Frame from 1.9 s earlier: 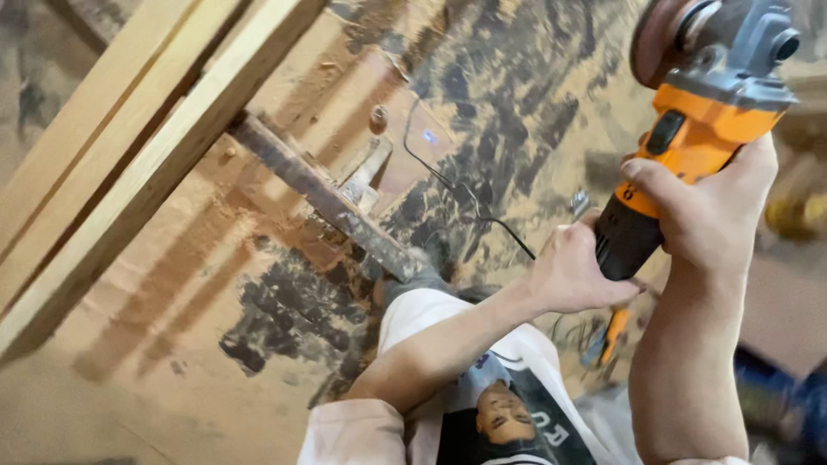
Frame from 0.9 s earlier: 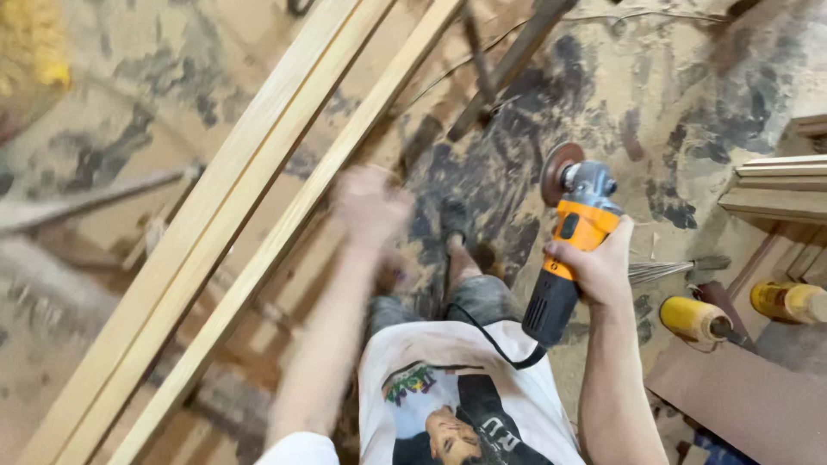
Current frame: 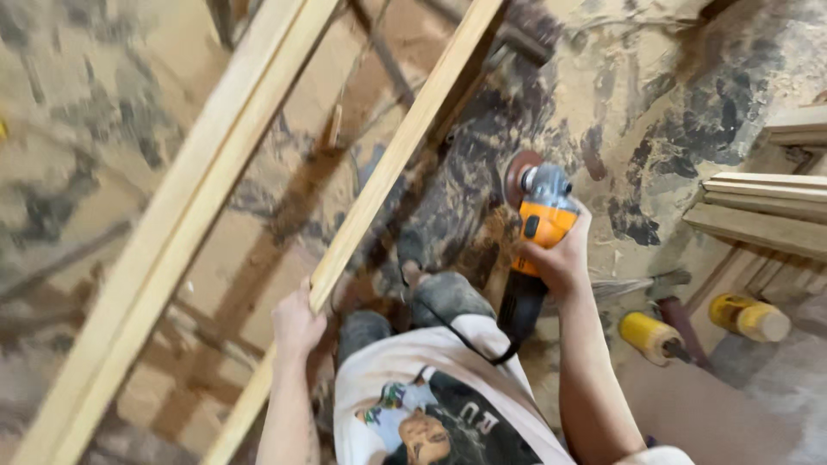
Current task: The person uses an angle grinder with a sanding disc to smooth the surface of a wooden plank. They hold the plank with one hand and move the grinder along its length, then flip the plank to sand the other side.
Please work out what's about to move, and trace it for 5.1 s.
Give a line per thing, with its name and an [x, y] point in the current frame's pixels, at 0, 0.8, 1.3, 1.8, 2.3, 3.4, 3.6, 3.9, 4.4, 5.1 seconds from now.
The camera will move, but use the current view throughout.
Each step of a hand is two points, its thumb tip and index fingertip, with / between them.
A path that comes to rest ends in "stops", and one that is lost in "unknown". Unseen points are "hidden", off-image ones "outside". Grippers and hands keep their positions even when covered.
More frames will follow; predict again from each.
orange and black angle grinder: [543, 229] [494, 211] [400, 284] [361, 318] [423, 203] [321, 330] [331, 335] [410, 234] [477, 151] [546, 89]
long narrow wooden plank: [368, 207] [334, 276] [303, 312] [291, 323] [318, 278] [317, 263] [339, 247] [345, 253] [379, 218] [403, 214]
left hand: [318, 307]/[309, 275] [279, 429]/[238, 431] [283, 396]/[257, 390] [268, 395]/[242, 395] [269, 385]/[252, 392] [257, 387]/[240, 388] [260, 381]/[243, 384] [276, 391]/[249, 381] [348, 301]/[320, 287] [342, 314]/[324, 309]
right hand: [519, 241]/[562, 198] [483, 239]/[503, 183] [398, 304]/[390, 249] [373, 342]/[359, 281] [425, 228]/[423, 174] [335, 353]/[321, 291] [348, 353]/[328, 293] [418, 260]/[414, 197] [479, 176]/[489, 118] [524, 85]/[541, 72]

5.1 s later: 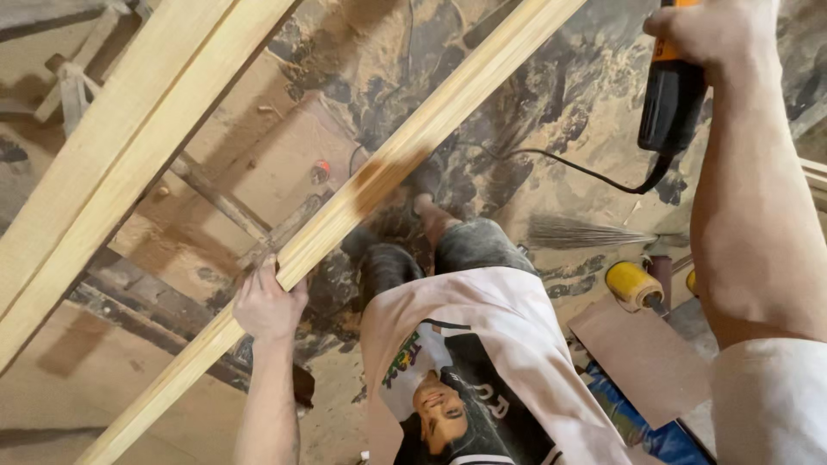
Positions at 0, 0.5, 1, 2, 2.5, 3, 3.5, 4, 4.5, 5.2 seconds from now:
orange and black angle grinder: [675, 45] [512, 118] [421, 219] [639, 110] [761, 64] [552, 139] [637, 81] outside [739, 34] [609, 101]
long narrow wooden plank: [401, 155] [379, 174] [351, 205] [381, 186] [400, 172] [360, 182] [360, 180] [402, 166] [387, 164] [372, 162]
left hand: [296, 267]/[273, 260] [305, 257]/[279, 252] [316, 263]/[285, 250] [279, 304]/[256, 291] [280, 311]/[256, 309] [261, 308]/[238, 302] [322, 254]/[284, 232] [388, 209]/[359, 182] [359, 202]/[336, 185] [357, 194]/[331, 179]
right hand: [649, 24]/[684, 9] [502, 151]/[540, 69] [417, 249]/[444, 179] [606, 143]/[695, 62] [732, 26]/[763, 7] [554, 177]/[601, 92] [617, 121]/[702, 27] [720, 22]/outside [694, 57]/outside [596, 126]/[656, 51]

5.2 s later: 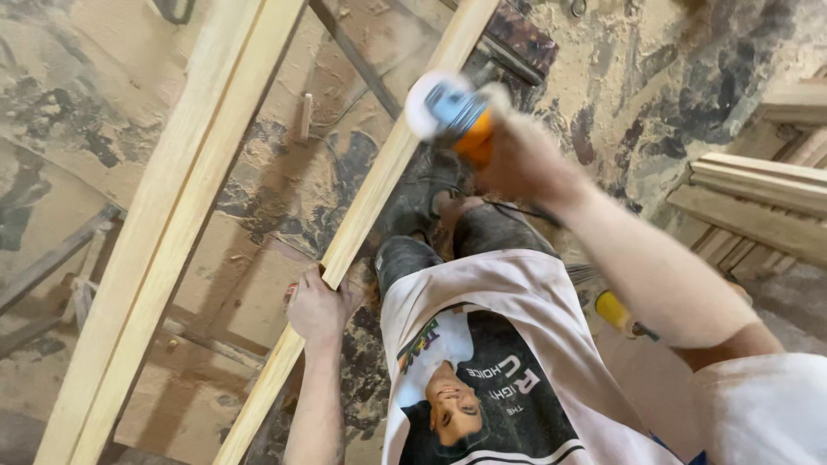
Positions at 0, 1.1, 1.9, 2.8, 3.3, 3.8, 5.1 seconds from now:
orange and black angle grinder: [474, 133] outside [511, 55] outside outside outside outside
long narrow wooden plank: [346, 245] [400, 170] [393, 172] [407, 210] [405, 221] [399, 213] [396, 182]
left hand: [341, 275]/[317, 269] [401, 191]/[376, 177] [398, 189]/[372, 180] [385, 278]/[360, 271] [374, 305]/[354, 305] [378, 276]/[358, 279] [364, 259]/[344, 261]
right hand: [478, 153]/[483, 90] outside [521, 87]/[527, 4] outside outside outside outside

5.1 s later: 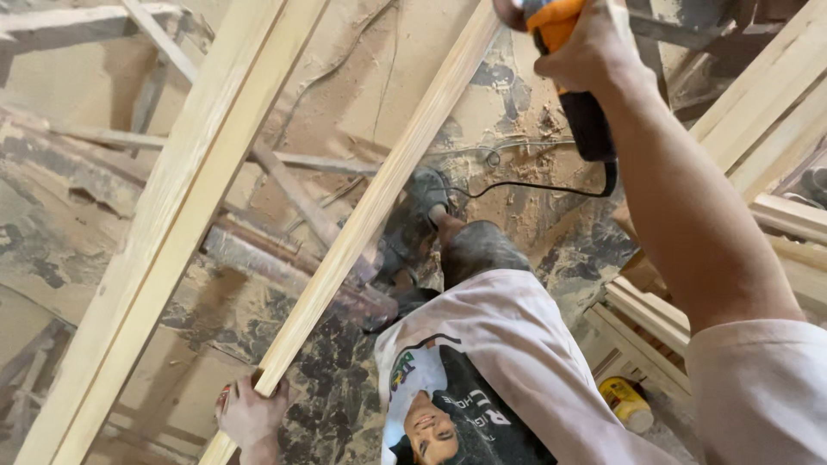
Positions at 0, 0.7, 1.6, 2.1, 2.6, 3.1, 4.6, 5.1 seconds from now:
orange and black angle grinder: [558, 28] [498, 122] outside [547, 164] [581, 279] [521, 370] [504, 462] [421, 428]
long narrow wooden plank: [320, 291] [322, 287] [303, 351] [346, 453] [315, 458] outside [297, 417] outside
left hand: [277, 373]/[255, 376] [280, 374]/[255, 376] [368, 302]/[312, 312] [398, 388]/[361, 374] outside outside [290, 457]/[281, 420] outside
right hand: [541, 67]/[572, 5] [510, 142]/[523, 87] outside [523, 188]/[552, 129] [556, 295]/[596, 242] [502, 389]/[526, 339] outside/[495, 443] [413, 439]/[410, 413]

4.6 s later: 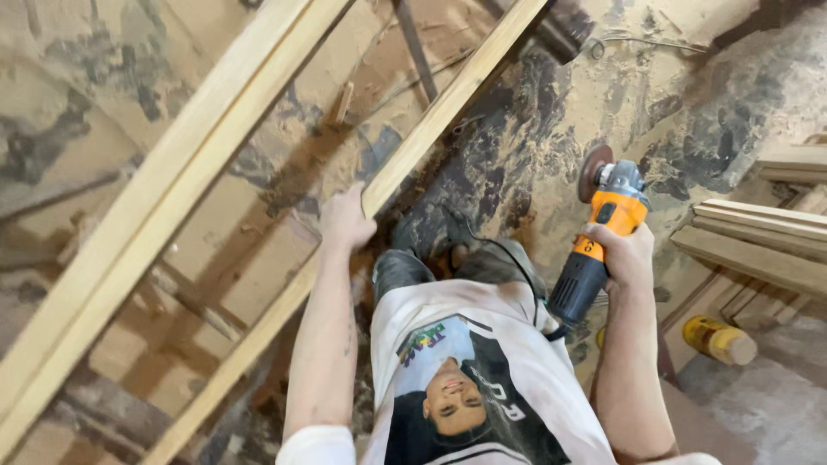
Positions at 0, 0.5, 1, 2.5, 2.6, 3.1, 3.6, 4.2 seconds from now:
orange and black angle grinder: [612, 217] [518, 202] [491, 214] [462, 364] [438, 362] [253, 414] outside [254, 402]
long narrow wooden plank: [381, 187] [228, 294] [212, 315] [297, 233] [278, 262] [241, 309] [216, 331] [236, 323]
left hand: [367, 218]/[365, 185] [232, 363]/[180, 370] [198, 425]/[172, 426] [193, 377]/[146, 368] [184, 412]/[148, 400] [202, 406]/[182, 387] [191, 402]/[180, 388] [203, 404]/[185, 382]
right hand: [589, 225]/[604, 206] [509, 209]/[505, 195] [445, 225]/[440, 208] [454, 386]/[457, 346] [428, 380]/[432, 342] [245, 439]/[252, 388] outside/[196, 425] [251, 425]/[256, 370]

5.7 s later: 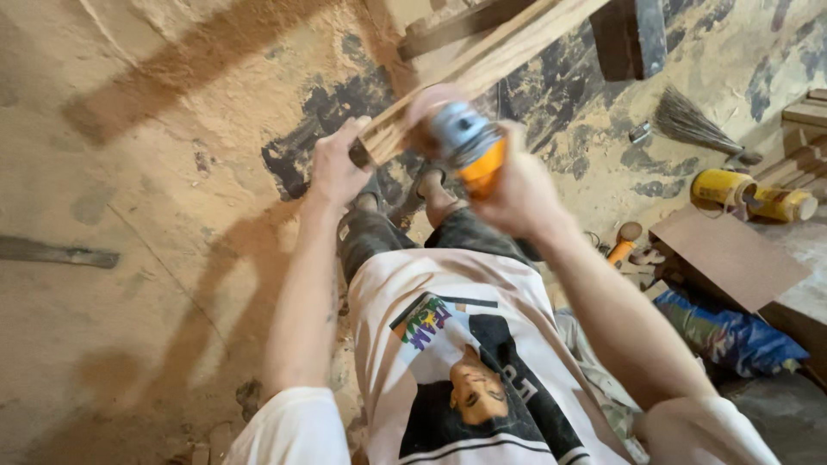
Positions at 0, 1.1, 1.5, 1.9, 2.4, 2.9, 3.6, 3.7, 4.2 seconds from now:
orange and black angle grinder: [481, 165] [700, 27] [569, 106] [581, 123] [680, 58] [759, 81] [636, 58] [653, 47] outside
long narrow wooden plank: [523, 36] [571, 42] [582, 28] [570, 44] [557, 49] [590, 42] outside outside [603, 6]
left hand: [378, 155]/[371, 115] [453, 133]/[435, 111] [444, 151]/[431, 101] [432, 154]/[427, 115] [452, 150]/[431, 119] [487, 120]/[475, 97] [481, 110]/[467, 83] [478, 109]/[464, 83] [486, 104]/[467, 79]
right hand: [475, 191]/[501, 125] [668, 51]/[732, 3] [556, 140]/[599, 75] [575, 148]/[606, 98] [664, 87]/[693, 54] [718, 49]/[733, 31] [633, 86]/[676, 27] [644, 79]/[685, 29] [729, 12]/[749, 2]

